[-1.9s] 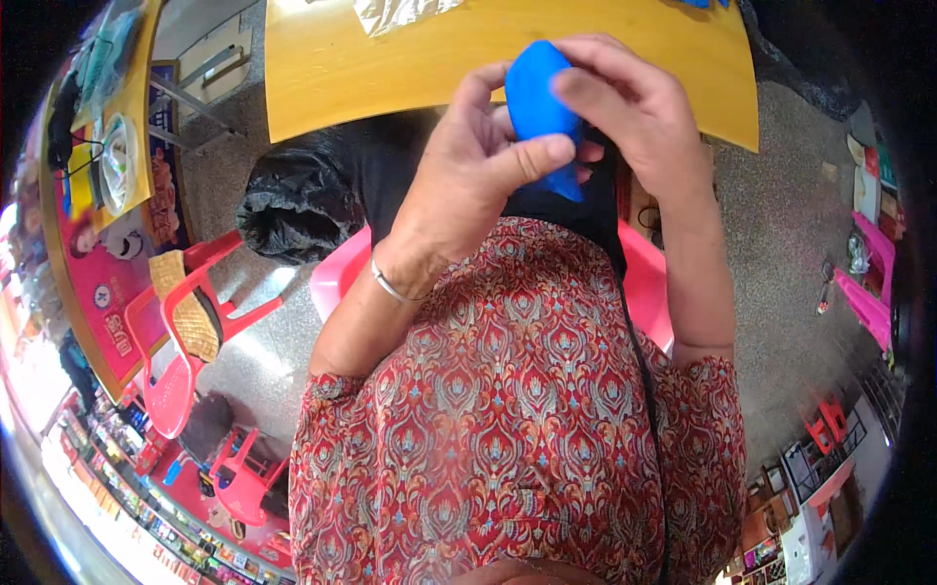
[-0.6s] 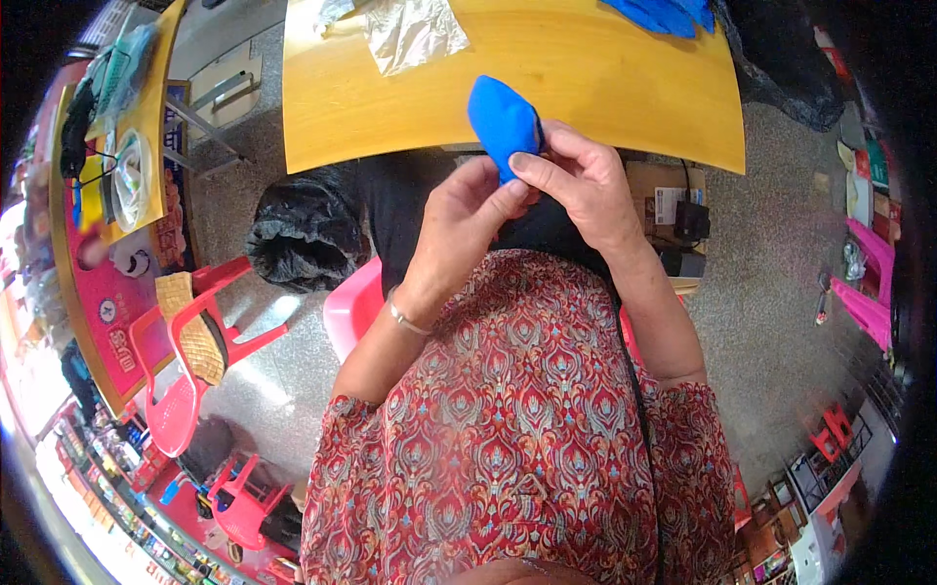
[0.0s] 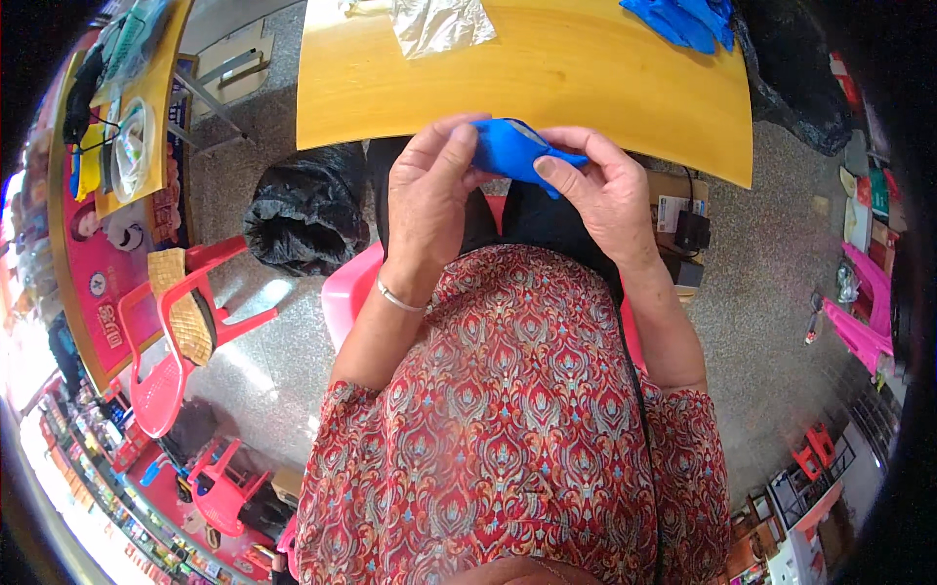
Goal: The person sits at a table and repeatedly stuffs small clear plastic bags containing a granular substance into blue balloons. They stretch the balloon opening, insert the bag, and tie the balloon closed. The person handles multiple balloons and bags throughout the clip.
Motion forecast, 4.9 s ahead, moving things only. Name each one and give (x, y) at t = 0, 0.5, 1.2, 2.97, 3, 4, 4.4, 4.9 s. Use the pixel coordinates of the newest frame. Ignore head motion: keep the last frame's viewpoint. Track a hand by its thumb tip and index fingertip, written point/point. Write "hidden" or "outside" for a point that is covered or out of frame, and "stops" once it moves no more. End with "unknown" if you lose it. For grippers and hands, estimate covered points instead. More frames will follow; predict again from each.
blue balloon-like pouch, stuffed: (512, 151) (577, 109) (585, 130) (626, 113) (624, 112) (568, 144) (570, 142) (566, 153)
left hand: (475, 132)/(483, 118) (425, 132)/(450, 126) (558, 132)/(558, 111) (468, 128)/(474, 120) (470, 128)/(475, 120) (548, 137)/(587, 151) (571, 161)/(588, 148) (547, 137)/(581, 155)
right hand: (537, 173)/(538, 138) (605, 100)/(609, 88) (622, 109)/(610, 95) (631, 94)/(635, 84) (631, 94)/(637, 84) (598, 102)/(589, 85) (593, 152)/(587, 103) (580, 155)/(576, 121)

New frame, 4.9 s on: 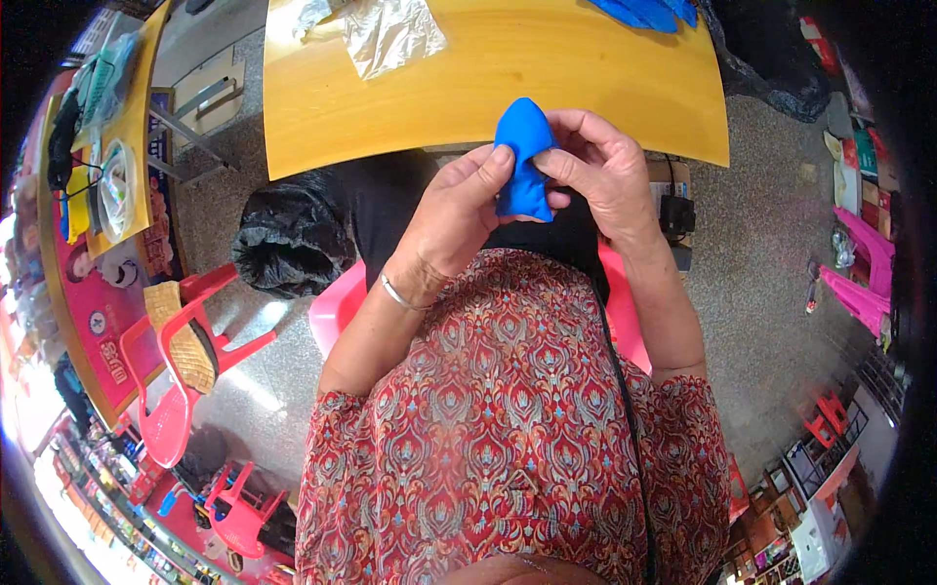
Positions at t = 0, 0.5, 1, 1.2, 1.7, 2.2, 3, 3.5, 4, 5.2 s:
blue balloon-like pouch, stuffed: (524, 155) (528, 157) (529, 156) (518, 146) (518, 151) (530, 154) (557, 123) outside hidden outside
blue balloon-like pouch, flat: hidden hidden hidden hidden hidden hidden hidden hidden outside (449, 56)
left hand: (501, 143)/(542, 155) (499, 150)/(536, 158) (515, 161)/(538, 151) (505, 157)/(531, 152) (520, 166)/(525, 151) (544, 190)/(534, 167) (547, 168)/(548, 161) (442, 158)/(446, 147) (431, 144)/(434, 133) (405, 71)/(403, 50)
right hand: (539, 155)/(533, 122) (551, 166)/(561, 151) (546, 170)/(553, 156) (534, 180)/(547, 170) (536, 169)/(555, 147) (544, 151)/(540, 142) (555, 120)/(554, 111) outside outside (453, 67)/(436, 27)

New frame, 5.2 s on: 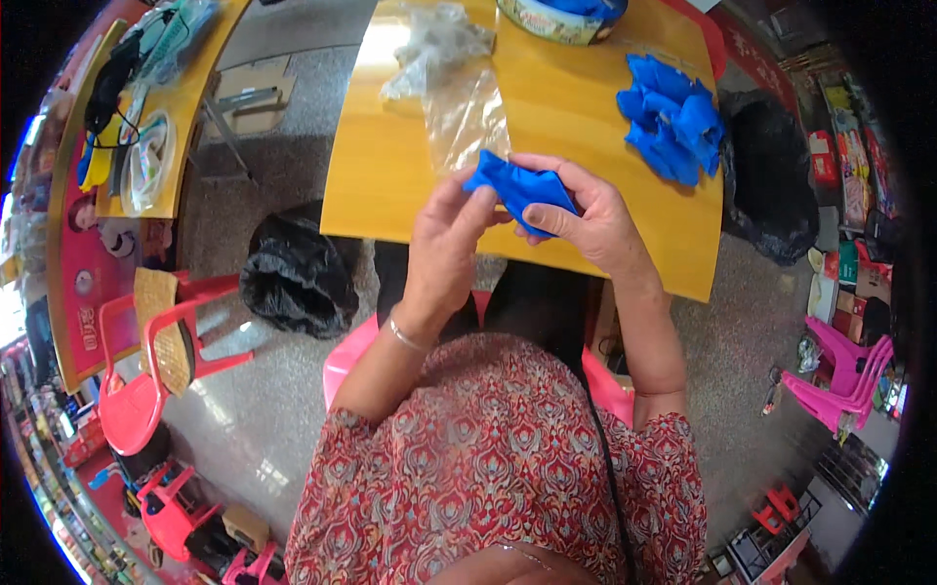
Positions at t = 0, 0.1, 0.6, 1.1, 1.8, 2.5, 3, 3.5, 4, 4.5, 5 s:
blue balloon-like pouch, flat: (524, 192) (518, 198) (514, 250) (513, 235) (512, 244) (511, 233) (511, 237) (505, 236) (505, 250) (504, 238) (505, 246)
left hand: (486, 193)/(484, 167) (477, 204)/(481, 183) (483, 249)/(479, 216) (481, 248)/(474, 236) (492, 252)/(496, 238) (477, 244)/(485, 240) (481, 244)/(485, 242) (486, 248)/(487, 247) stops
right hand: (529, 209)/(520, 158) (530, 220)/(529, 171) (540, 245)/(540, 218) (547, 233)/(557, 198) (549, 233)/(549, 207) (532, 235)/(528, 215) (532, 235)/(524, 217) (518, 255)/(526, 232) (520, 248)/(517, 242) (518, 248)/(520, 240) (521, 239)/(524, 226)

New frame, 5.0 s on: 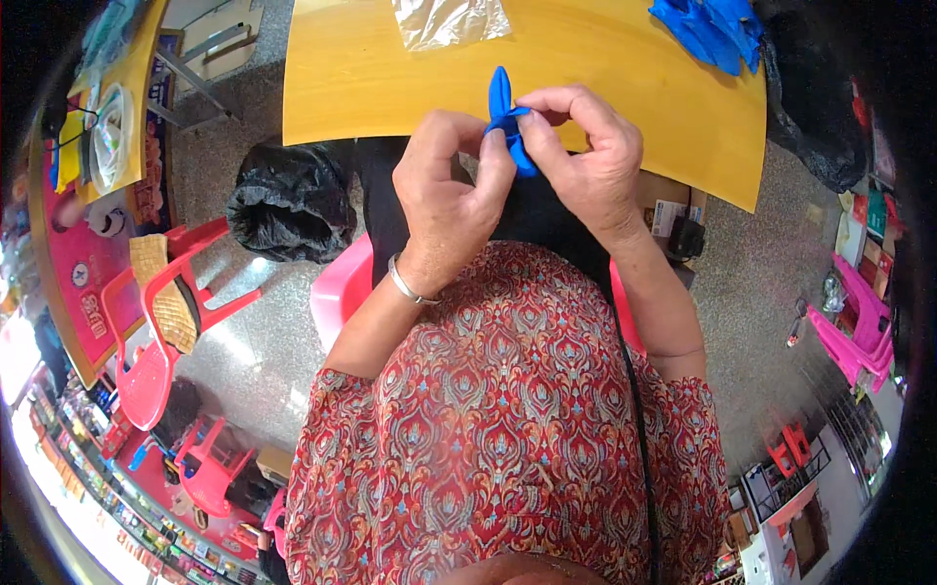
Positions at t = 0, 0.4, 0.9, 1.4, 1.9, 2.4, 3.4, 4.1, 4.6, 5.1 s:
blue balloon-like pouch, flat: (507, 123) (461, 80) (520, 61) (509, 134) (509, 134) (509, 134) (509, 134) (511, 130) (526, 89) (556, 117)
small clear bag of granules: hidden hidden outside outside (483, 48) (494, 49) (539, 35) (614, 78) (610, 123) (601, 105)
left hand: (491, 132)/(486, 136) (446, 116)/(439, 106) (526, 107)/(530, 77) (459, 24)/outside (457, 48)/(465, 35) (475, 59)/(478, 39) (497, 32)/(530, 23) (474, 155)/(501, 121) (515, 99)/(515, 102) (535, 120)/(548, 112)
right hand: (528, 115)/(531, 99) (494, 29)/(493, 19) outside outside (500, 4)/outside (525, 19)/outside (530, 33)/outside (613, 75)/(603, 46) (600, 124)/(599, 88) (576, 112)/(583, 77)

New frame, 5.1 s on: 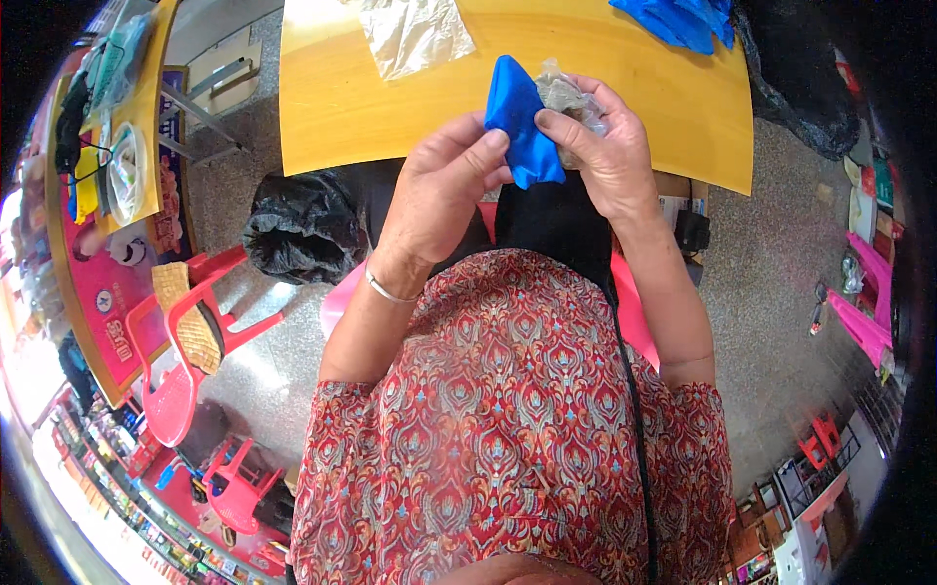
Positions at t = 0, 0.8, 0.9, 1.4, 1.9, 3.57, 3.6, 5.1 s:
blue balloon-like pouch, flat: (521, 124) (533, 138) (529, 130) (510, 105) (516, 115) (516, 119) (516, 120) (506, 96)
small clear bag of granules: (568, 105) (579, 107) (587, 104) (554, 163) (576, 148) (582, 126) (580, 125) (543, 145)
left hand: (499, 130)/(516, 121) (496, 131)/(508, 137) (497, 132)/(505, 137) (506, 142)/(508, 135) (524, 158)/(518, 149) (505, 120)/(503, 124) stops
right hand: (542, 116)/(550, 81) (553, 113)/(566, 82) (561, 110)/(575, 79) (533, 172)/(533, 146) (551, 147)/(555, 129) (587, 132)/(564, 90) (586, 138)/(563, 93) (539, 169)/(532, 117)

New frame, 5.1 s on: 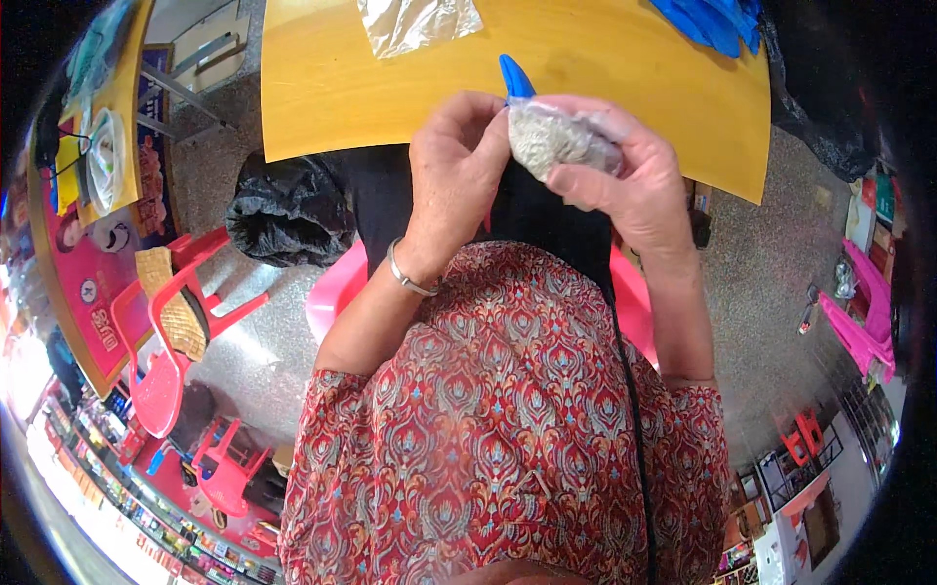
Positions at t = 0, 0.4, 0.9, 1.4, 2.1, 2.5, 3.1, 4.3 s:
blue balloon-like pouch, flat: (517, 82) (516, 95) (546, 109) (571, 110) (533, 105) (546, 124) (567, 180) (507, 165)
small clear bag of granules: (558, 142) (568, 148) (597, 146) (600, 159) (575, 151) (595, 174) (609, 186) (560, 189)
left hand: (513, 112)/(512, 114) (525, 141)/(518, 134) (547, 164)/(539, 151) (553, 156)/(544, 150) (546, 149)/(539, 144) (553, 169)/(541, 167) (558, 144)/(535, 91) (511, 163)/(537, 150)
right hand: (552, 169)/(546, 109) (553, 156)/(551, 126) (573, 142)/(579, 107) (578, 156)/(585, 124) (570, 162)/(556, 126) (576, 159)/(569, 128) (577, 169)/(576, 147) (555, 231)/(568, 159)

